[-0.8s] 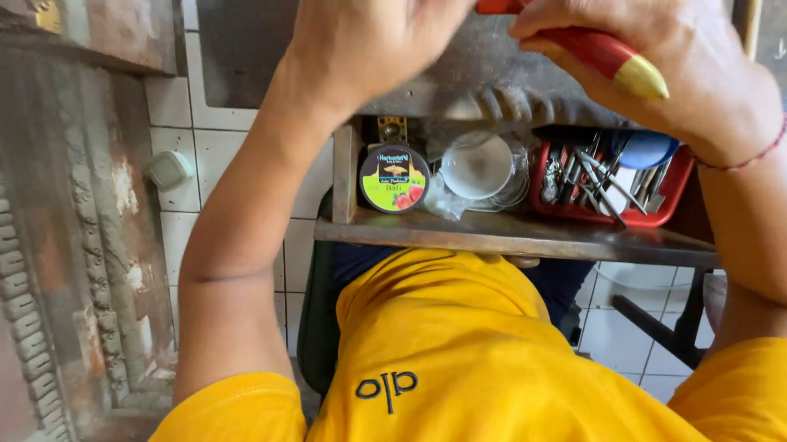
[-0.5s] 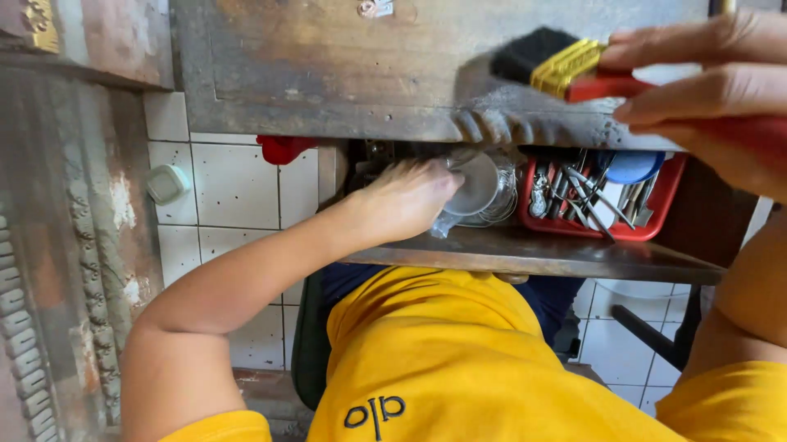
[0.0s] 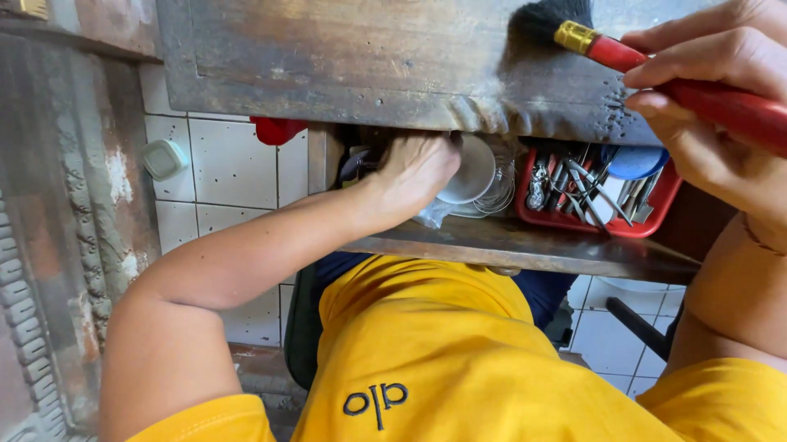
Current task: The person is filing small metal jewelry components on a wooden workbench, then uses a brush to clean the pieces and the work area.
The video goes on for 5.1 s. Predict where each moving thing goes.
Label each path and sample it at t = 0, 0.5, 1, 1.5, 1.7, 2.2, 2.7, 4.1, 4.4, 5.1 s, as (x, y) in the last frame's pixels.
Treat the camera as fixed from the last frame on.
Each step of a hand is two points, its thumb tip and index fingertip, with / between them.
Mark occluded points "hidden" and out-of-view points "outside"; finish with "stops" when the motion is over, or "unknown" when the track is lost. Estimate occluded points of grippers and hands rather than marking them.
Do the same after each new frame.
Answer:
red-handled paintbrush: (652, 70) (712, 50) (650, 89) (601, 97) (600, 98) (605, 124) (576, 148) (559, 257) (621, 37) (556, 245)
left hand: (446, 158)/(434, 172) (411, 159)/(421, 175) (412, 154)/(416, 170) (405, 156)/(415, 173) (409, 160)/(420, 174) (451, 162)/(447, 153) (442, 160)/(433, 164) (440, 151)/(429, 155) (436, 152)/(426, 155) (432, 150)/(422, 160)
right hand: (633, 102)/(638, 73) (664, 24)/(669, 15) (614, 62)/(603, 63) (594, 77)/(575, 74) (591, 76)/(573, 69) (587, 128)/(546, 104) (543, 178)/(508, 157) (528, 223)/(511, 216) (517, 48)/(494, 56) (537, 244)/(527, 226)

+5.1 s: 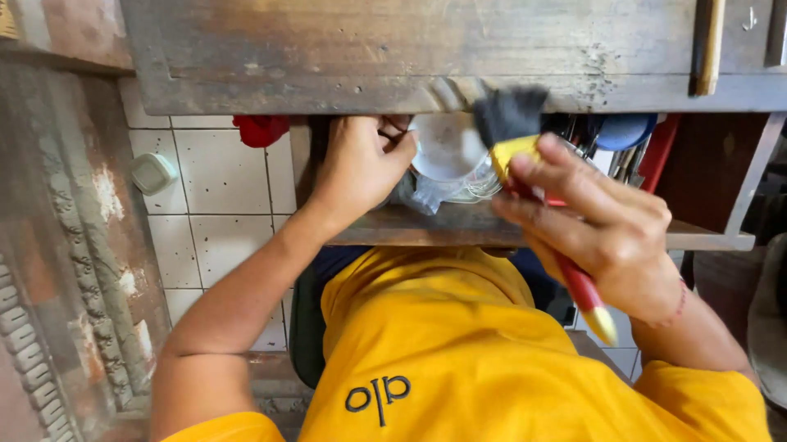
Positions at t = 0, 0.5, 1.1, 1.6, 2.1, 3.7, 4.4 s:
red-handled paintbrush: (544, 221) (581, 187) (555, 181) (561, 184) stops
small white bowl: (445, 145) (443, 160) (445, 165) stops
left hand: (412, 138)/(404, 149) (409, 139)/(421, 141) (497, 158)/(504, 129) outside (527, 49)/outside unknown
right hand: (522, 221)/(510, 204) (565, 189)/(603, 193) (570, 200)/(579, 168) (676, 5)/outside (681, 11)/(688, 2) (562, 72)/outside outside

